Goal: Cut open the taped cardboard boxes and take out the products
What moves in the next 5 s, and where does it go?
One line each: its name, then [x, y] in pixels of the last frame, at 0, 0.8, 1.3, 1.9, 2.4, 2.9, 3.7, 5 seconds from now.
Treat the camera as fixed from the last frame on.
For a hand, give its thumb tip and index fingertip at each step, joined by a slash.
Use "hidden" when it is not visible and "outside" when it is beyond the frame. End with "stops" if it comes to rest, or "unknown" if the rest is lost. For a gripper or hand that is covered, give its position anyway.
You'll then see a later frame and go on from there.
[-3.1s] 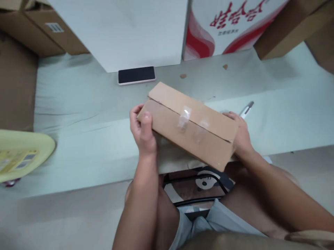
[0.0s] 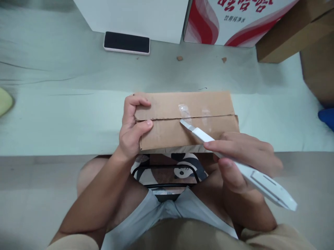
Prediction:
brown cardboard box: [185, 120] [186, 120] [183, 119] [199, 131] [194, 127] [205, 128] [218, 132] [212, 127]
white utility knife: [240, 167] [304, 168] [234, 106] stops
left hand: [153, 121]/[147, 107] [156, 122]/[148, 107] [144, 114]/[121, 100] [142, 137]/[166, 128] [103, 137]/[152, 127] unknown
right hand: [215, 157]/[202, 151] [268, 144]/[248, 141] [220, 116]/[228, 101] [314, 168]/[231, 138] [223, 149]/[210, 129] [234, 156]/[246, 118] [217, 157]/[251, 100] [216, 154]/[241, 102]

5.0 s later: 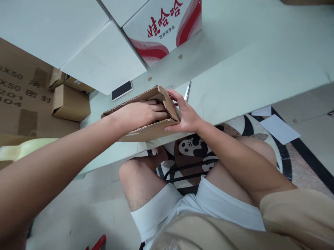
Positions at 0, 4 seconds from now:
brown cardboard box: [144, 117] [85, 124]
left hand: [158, 120]/[172, 117] [125, 112]/[135, 91]
right hand: [164, 132]/[164, 90] [144, 101]/[147, 88]

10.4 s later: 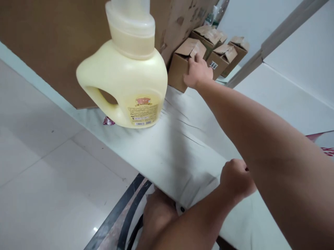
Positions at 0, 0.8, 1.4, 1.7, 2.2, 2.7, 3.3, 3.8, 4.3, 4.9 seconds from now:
white utility knife: [300, 230] [300, 230] [300, 230] [301, 219] outside outside outside outside outside outside
brown cardboard box: [185, 64] [275, 195] [242, 189] [236, 183] [255, 197] [276, 218] [281, 226] [283, 227] [284, 222] [274, 210]
left hand: [256, 173]/[248, 178] [268, 165]/[263, 156] [303, 206]/[289, 186] [301, 207]/[294, 191] [296, 216]/[306, 204] [323, 234]/[313, 218] [324, 240]/[323, 229] [326, 240]/[314, 224] outside/[317, 226] outside/[315, 223]
right hand: [179, 78]/[185, 63] outside/[320, 207] outside [312, 226]/[301, 217] outside unknown

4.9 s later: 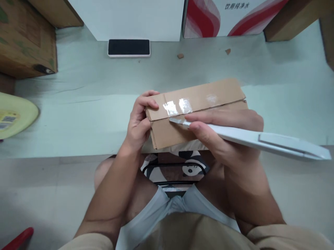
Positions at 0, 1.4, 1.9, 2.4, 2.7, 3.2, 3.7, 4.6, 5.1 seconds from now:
white utility knife: [250, 139] [257, 117] hidden hidden hidden hidden hidden hidden hidden
brown cardboard box: [196, 111] [203, 112] [192, 113] [189, 120] [194, 120] [212, 117] [214, 119] [224, 101] [173, 93]
left hand: [157, 117]/[155, 109] [157, 117]/[158, 108] [145, 99]/[134, 102] unknown
right hand: [185, 126]/[181, 125] [240, 103]/[236, 94] [257, 99]/[256, 102] [262, 136]/[217, 137] [278, 145]/[261, 150] [214, 144]/[221, 152] [200, 141]/[204, 134] [212, 141]/[229, 98] unknown

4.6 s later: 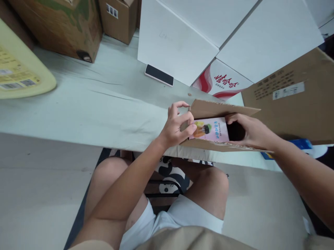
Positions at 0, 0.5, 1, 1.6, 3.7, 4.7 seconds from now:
brown cardboard box: [222, 127] [191, 115] [125, 72] [125, 75] stops
pink product box: [210, 130] [211, 132] [212, 135] [199, 130] hidden [232, 100]
left hand: [195, 126]/[190, 127] [167, 109]/[162, 110] [106, 83]/[96, 90] [185, 130]/[187, 124] [188, 134]/[182, 137] [192, 140]/[186, 143]

